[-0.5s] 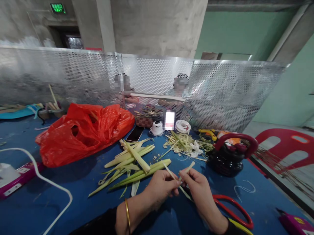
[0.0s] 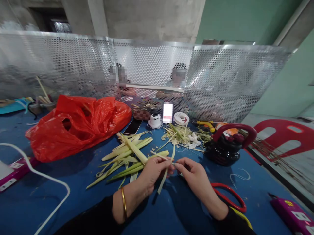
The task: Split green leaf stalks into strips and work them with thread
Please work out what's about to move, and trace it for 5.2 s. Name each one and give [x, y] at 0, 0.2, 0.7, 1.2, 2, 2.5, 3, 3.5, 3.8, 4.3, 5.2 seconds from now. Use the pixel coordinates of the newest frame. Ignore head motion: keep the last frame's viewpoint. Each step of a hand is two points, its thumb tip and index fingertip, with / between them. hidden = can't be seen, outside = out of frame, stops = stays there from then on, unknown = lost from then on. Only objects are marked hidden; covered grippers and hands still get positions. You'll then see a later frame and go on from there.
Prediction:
left hand: [173, 160]/[173, 162] [173, 162]/[172, 160] [173, 161]/[172, 158] [175, 163]/[172, 163] [177, 161]/[173, 161] [177, 165]/[173, 163] [177, 160]/[177, 163] [178, 164]/[176, 163] [174, 160]/[173, 155] [174, 164]/[173, 158] [171, 158]/[170, 155]
right hand: [176, 162]/[176, 168] [176, 165]/[175, 173] [175, 164]/[172, 164] [179, 165]/[176, 169] [179, 162]/[177, 167] [179, 162]/[177, 167] [180, 159]/[177, 161] [186, 156]/[182, 157] [173, 167]/[174, 176] [169, 172]/[174, 182] [181, 158]/[180, 162]

